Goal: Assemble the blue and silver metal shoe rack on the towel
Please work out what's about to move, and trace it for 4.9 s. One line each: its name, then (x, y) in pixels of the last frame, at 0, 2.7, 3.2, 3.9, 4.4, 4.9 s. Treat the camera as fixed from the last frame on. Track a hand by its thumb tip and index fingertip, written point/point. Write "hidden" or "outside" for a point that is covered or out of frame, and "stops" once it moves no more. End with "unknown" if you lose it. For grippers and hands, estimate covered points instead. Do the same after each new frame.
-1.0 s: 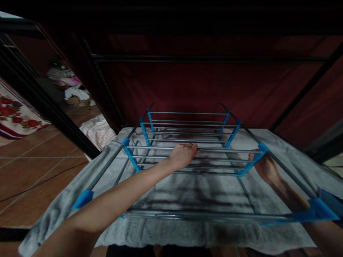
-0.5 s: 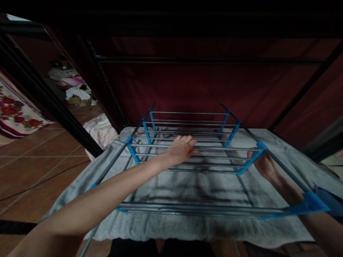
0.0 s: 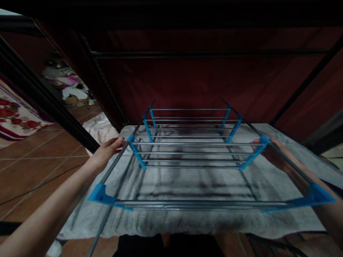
silver metal rod: (111, 203) hidden hidden (202, 214) (203, 212) (206, 213)

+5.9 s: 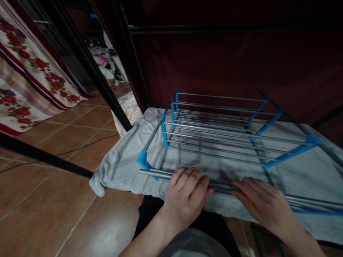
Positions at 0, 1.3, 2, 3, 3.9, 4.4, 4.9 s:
silver metal rod: (221, 186) (219, 180) (220, 176) (220, 178) (219, 178) stops
left hand: (207, 187)/(209, 181) (132, 153)/(154, 155) (134, 151)/(153, 155) (136, 151)/(154, 156) stops
right hand: (234, 193)/(232, 185) (235, 187)/(232, 180) (233, 183)/(231, 176) (234, 185)/(231, 179) (235, 187)/(230, 179) (205, 185)/(204, 179) (206, 184)/(207, 185)

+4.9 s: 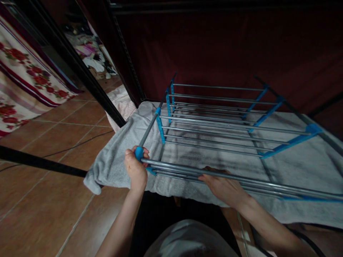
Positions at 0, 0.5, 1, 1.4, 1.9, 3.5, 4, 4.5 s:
blue and silver metal shoe rack: (213, 133) (213, 134) (213, 133) (213, 133) (213, 135) (230, 132) (232, 131) (217, 131)
silver metal rod: (213, 173) (214, 173) (214, 172) (214, 173) (214, 172) (216, 170) (220, 168) (219, 169)
right hand: (202, 179)/(204, 180) (202, 178)/(201, 178) (205, 174)/(201, 173) (205, 185)/(195, 178) (199, 173)/(199, 168) (205, 171)/(201, 165) (242, 183)/(235, 175) (215, 173)/(210, 168)

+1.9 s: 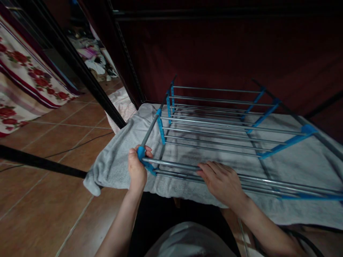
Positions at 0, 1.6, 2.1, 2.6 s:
blue and silver metal shoe rack: (212, 135) (228, 132) (230, 131) (216, 132)
right hand: (199, 172)/(199, 168) (204, 170)/(200, 164) (241, 181)/(233, 174) (214, 173)/(209, 168)

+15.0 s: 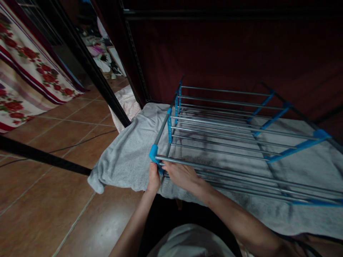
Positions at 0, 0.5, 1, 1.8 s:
silver metal rod: (225, 171) (223, 171) (233, 177) (225, 191)
right hand: (163, 167)/(159, 161) (171, 182)/(165, 167) (228, 141)/(221, 144) (180, 142)/(178, 142)

